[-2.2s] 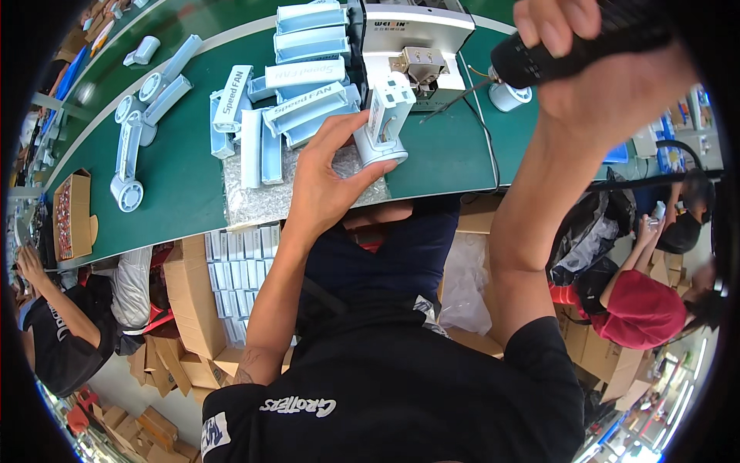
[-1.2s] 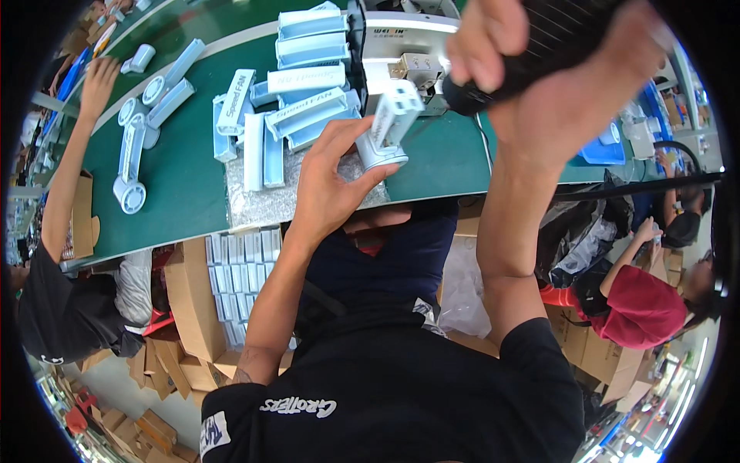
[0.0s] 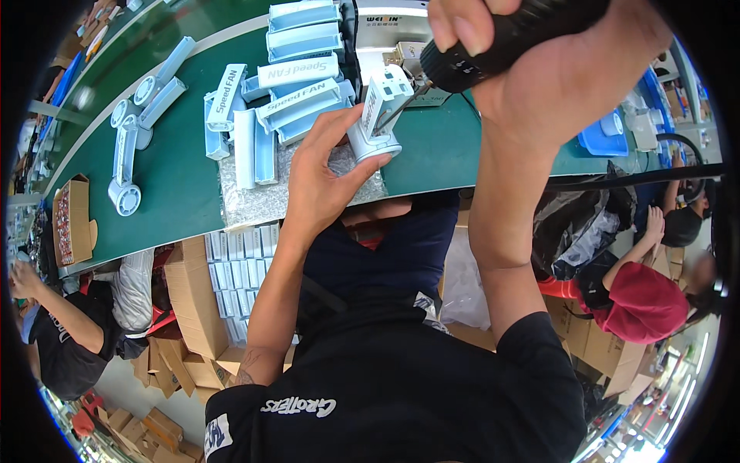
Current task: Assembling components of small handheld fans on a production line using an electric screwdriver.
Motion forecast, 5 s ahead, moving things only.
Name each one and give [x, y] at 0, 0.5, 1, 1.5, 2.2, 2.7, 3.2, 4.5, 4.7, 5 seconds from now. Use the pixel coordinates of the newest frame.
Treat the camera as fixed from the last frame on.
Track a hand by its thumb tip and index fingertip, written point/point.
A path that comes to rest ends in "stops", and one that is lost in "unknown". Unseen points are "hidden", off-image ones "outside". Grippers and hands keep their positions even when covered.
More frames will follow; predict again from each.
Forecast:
black electric screwdriver: [509, 37] [471, 33] [554, 12] [524, 9] [513, 13] [513, 18] [486, 15] [499, 38] [494, 37] [473, 42]

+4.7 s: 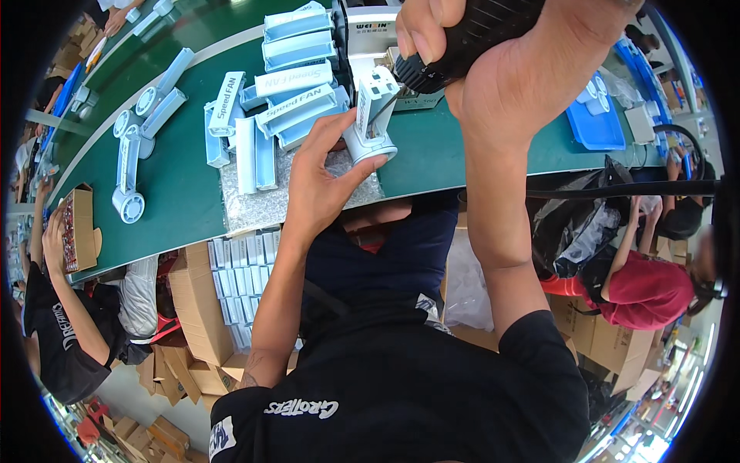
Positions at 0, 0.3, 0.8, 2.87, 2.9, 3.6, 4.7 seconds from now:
black electric screwdriver: [474, 35] [453, 41] outside outside stops
light blue handheld fan: [372, 118] [370, 121] [361, 128] [155, 18] stops
light blue handheld fan: [164, 82] [164, 82] [164, 82] outside outside outside outside
light blue handheld fan: [160, 118] [160, 118] [160, 118] [160, 118] [160, 118] [145, 116] outside
light blue handheld fan: [128, 178] [128, 178] [128, 178] [128, 178] [128, 178] [128, 178] [152, 167]
left hand: [381, 160]/[359, 112] [381, 162]/[358, 115] [379, 153]/[356, 110] [265, 1]/[260, 2] outside [170, 128]/[167, 114] [174, 167]/[165, 147]

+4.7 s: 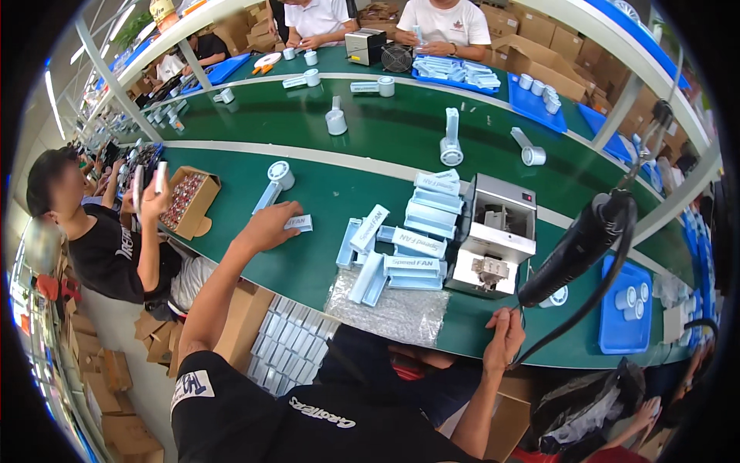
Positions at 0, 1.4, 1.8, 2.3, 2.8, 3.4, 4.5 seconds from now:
light blue handheld fan: [274, 185] [231, 163] stops
round light blue fan head: hidden [640, 311] [640, 311] [625, 308] [634, 308] hidden hidden
round light blue fan head: hidden [631, 300] [631, 300] [616, 294] [633, 292] [563, 316] [559, 320]
round light blue fan head: hidden [646, 295] [646, 295] [631, 290] [646, 296] [581, 298] [575, 296]
left hand: [299, 233]/[299, 212] [228, 154]/[238, 153] [269, 243]/[267, 234] [268, 251]/[269, 246] [274, 251]/[275, 247] [282, 251]/[282, 247] [282, 246]/[282, 241]
right hand: [503, 311]/[494, 318] [466, 350]/[485, 323] [627, 314]/[639, 309] [620, 275]/[633, 279] [621, 288]/[637, 290] [542, 321]/[571, 289] [560, 304]/[580, 288]

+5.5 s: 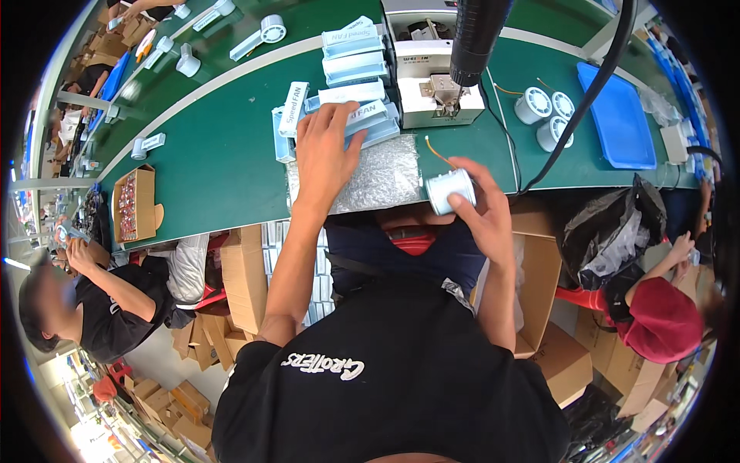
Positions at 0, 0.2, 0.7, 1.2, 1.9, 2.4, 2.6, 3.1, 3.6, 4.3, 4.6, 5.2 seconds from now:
black electric screwdriver: [478, 35] [478, 35] [478, 35] [478, 35] [478, 35] [478, 35] [478, 35] [478, 35] [478, 35] [562, 52] [590, 57] [524, 34]
round light blue fan head: [450, 191] [447, 194] [415, 216] [416, 208] [412, 165] [403, 160] [405, 162] [403, 161] [402, 162] [414, 168] [407, 167] [403, 167]
light blue Speed FAN handle shell: [356, 116] [355, 115] [345, 129] [359, 136] [387, 127] [414, 127] [427, 128] [424, 154] [421, 155] [432, 148] [424, 144] [411, 143]
left hand: [358, 135]/[356, 106] [366, 129]/[352, 102] [343, 116]/[358, 115] [359, 121]/[371, 121] [410, 144]/[390, 112] [429, 164]/[402, 115] [425, 174]/[406, 122] [424, 184]/[409, 129] [425, 181]/[415, 139] [431, 183]/[416, 137] [422, 183]/[402, 143] [419, 181]/[400, 140]
right hand: [449, 204]/[452, 165] [445, 197]/[447, 162] [416, 226]/[411, 185] [417, 215]/[415, 175] [391, 186]/[418, 150] [409, 155]/[417, 122] [416, 148]/[421, 119] [420, 163]/[416, 132] [426, 162]/[418, 131] [580, 88]/[528, 26] [621, 87]/[542, 26] [638, 45]/outside

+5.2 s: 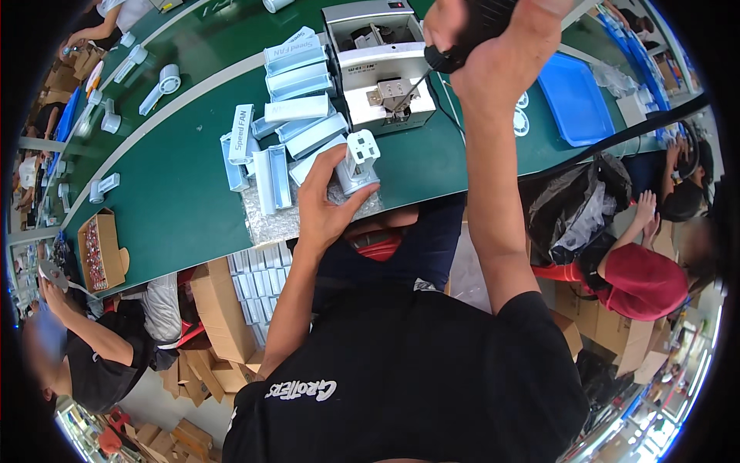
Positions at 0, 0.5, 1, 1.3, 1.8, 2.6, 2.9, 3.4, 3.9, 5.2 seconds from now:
black electric screwdriver: [474, 29] [454, 32] [524, 76] [483, 76] [456, 77] [489, 36] [447, 30] [484, 37] [465, 85] [520, 27]
right hand: [600, 29]/outside [574, 19]/outside [628, 136]/[471, 103] [592, 59]/outside [517, 59]/outside [573, 4]/outside outside [594, 51]/outside [590, 195]/outside [606, 58]/outside

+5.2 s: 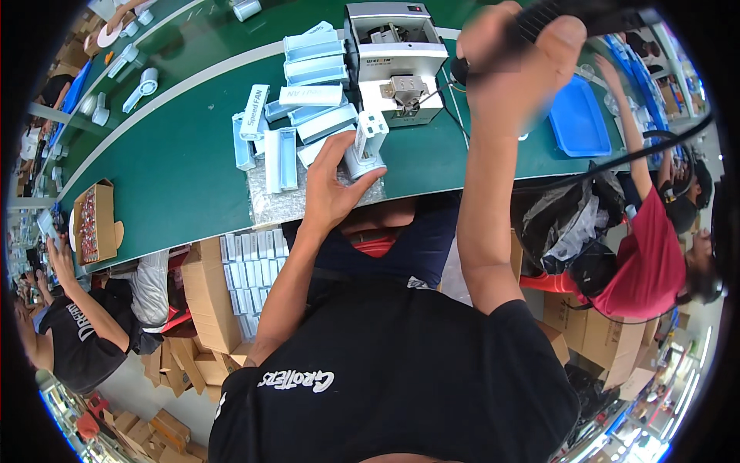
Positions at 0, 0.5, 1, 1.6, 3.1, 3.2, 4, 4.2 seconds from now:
black electric screwdriver: [526, 32] [473, 26] [529, 48] [486, 52] [573, 107] [570, 102] [558, 113] [567, 116]
round light blue fan head: [364, 163] [366, 162] [365, 163] hidden [263, 161] [231, 153] [273, 13] [273, 13]
light blue Speed FAN handle shell: [371, 132] [371, 133] [372, 132] hidden [228, 139] [195, 133] [246, 22] [246, 22]
right hand: [600, 64]/outside [563, 17]/outside [608, 62]/outside [502, 78]/[420, 71] [547, 184]/[517, 125] [538, 175]/[508, 126] [518, 203]/[477, 161] [521, 196]/[482, 155]

